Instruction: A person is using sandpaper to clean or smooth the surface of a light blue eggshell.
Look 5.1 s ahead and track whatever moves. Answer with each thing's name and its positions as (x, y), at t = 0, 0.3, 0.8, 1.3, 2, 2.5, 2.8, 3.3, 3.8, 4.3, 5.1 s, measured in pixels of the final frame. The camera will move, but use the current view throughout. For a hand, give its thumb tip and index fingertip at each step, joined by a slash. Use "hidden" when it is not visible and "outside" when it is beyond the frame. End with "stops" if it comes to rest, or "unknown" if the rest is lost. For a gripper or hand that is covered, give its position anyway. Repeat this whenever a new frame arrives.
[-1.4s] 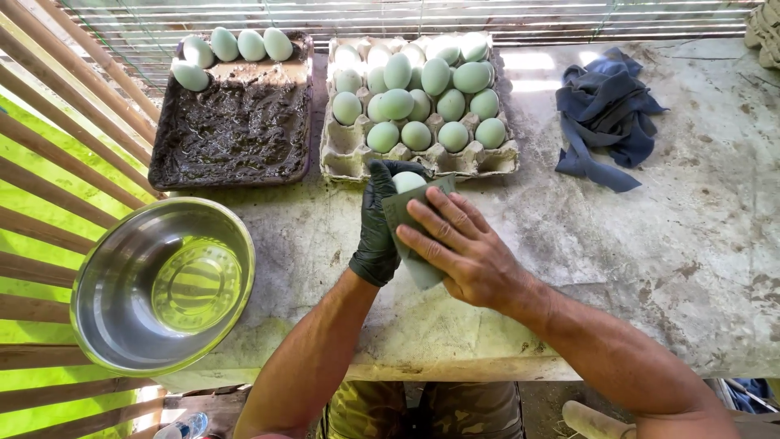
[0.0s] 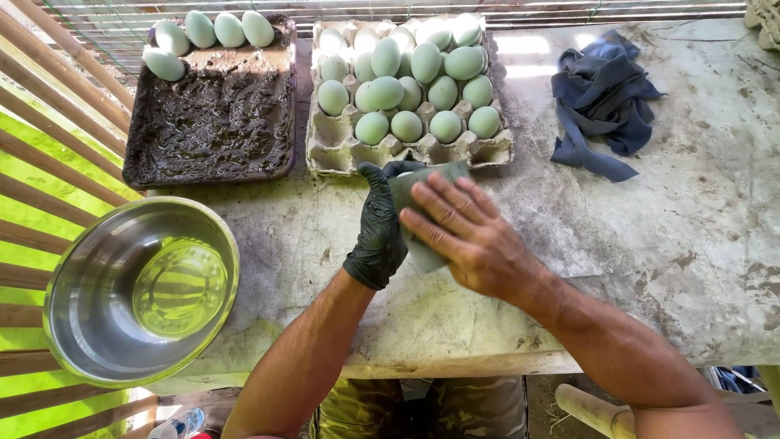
light blue egg: (408, 177) (421, 197) (410, 167) (401, 169) (399, 171) (397, 176) (395, 188) (394, 180) (404, 197) (393, 181) (400, 196)
gray-green sandpaper sheet: (430, 213) (442, 177) (476, 149) (417, 206) (408, 216) (424, 208) (402, 228) (413, 215) (422, 198) (407, 219) (412, 184)
left hand: (383, 143)/(435, 153) (377, 159)/(428, 170) (386, 142)/(426, 142) (390, 158)/(424, 154) (391, 155)/(423, 156) (379, 166)/(414, 168) (397, 170)/(426, 177) (394, 166)/(415, 174) (385, 168)/(418, 177) (366, 162)/(411, 173) (357, 155)/(409, 173)
right hand: (438, 237)/(400, 212) (449, 199)/(431, 156) (478, 162)/(467, 109) (422, 226)/(388, 201) (425, 235)/(379, 218) (434, 229)/(392, 206) (417, 251)/(373, 241) (434, 234)/(387, 214) (446, 214)/(405, 177) (435, 235)/(383, 216) (418, 205)/(398, 162)

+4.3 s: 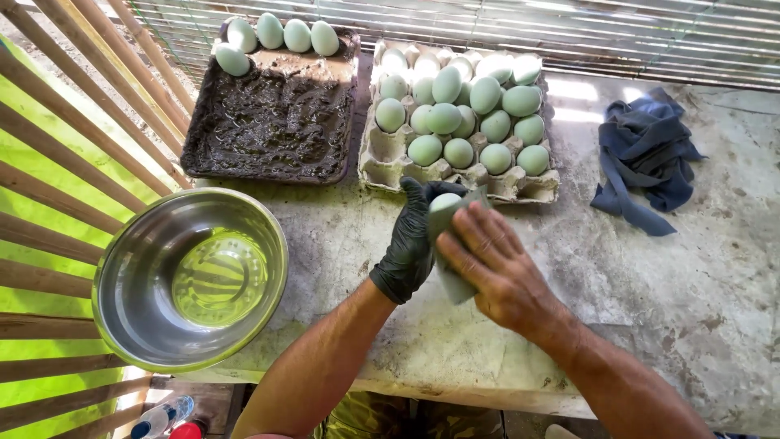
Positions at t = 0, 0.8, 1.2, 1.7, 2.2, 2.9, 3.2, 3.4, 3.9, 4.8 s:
light blue egg: (445, 205) (453, 220) (433, 201) (433, 205) (442, 220) (424, 204) (427, 201) (437, 193) (432, 211) (422, 210)
gray-green sandpaper sheet: (457, 244) (474, 213) (460, 201) (446, 242) (464, 213) (512, 200) (475, 223) (437, 241) (467, 221) (436, 248)
left hand: (423, 183)/(463, 199) (419, 176)/(463, 199) (412, 174)/(437, 182) (408, 181)/(445, 194) (410, 193)/(443, 205) (398, 173)/(447, 185) (413, 186)/(435, 184) (417, 180)/(451, 185) (422, 183)/(451, 191) (418, 187)/(438, 197)
right hand: (480, 263)/(437, 238) (478, 235)/(464, 190) (470, 224)/(450, 177) (457, 266)/(419, 237) (464, 226)/(455, 183) (513, 216)/(509, 172) (480, 235)/(471, 195) (441, 266)/(411, 240) (474, 239)/(453, 198) (449, 272)/(411, 254)

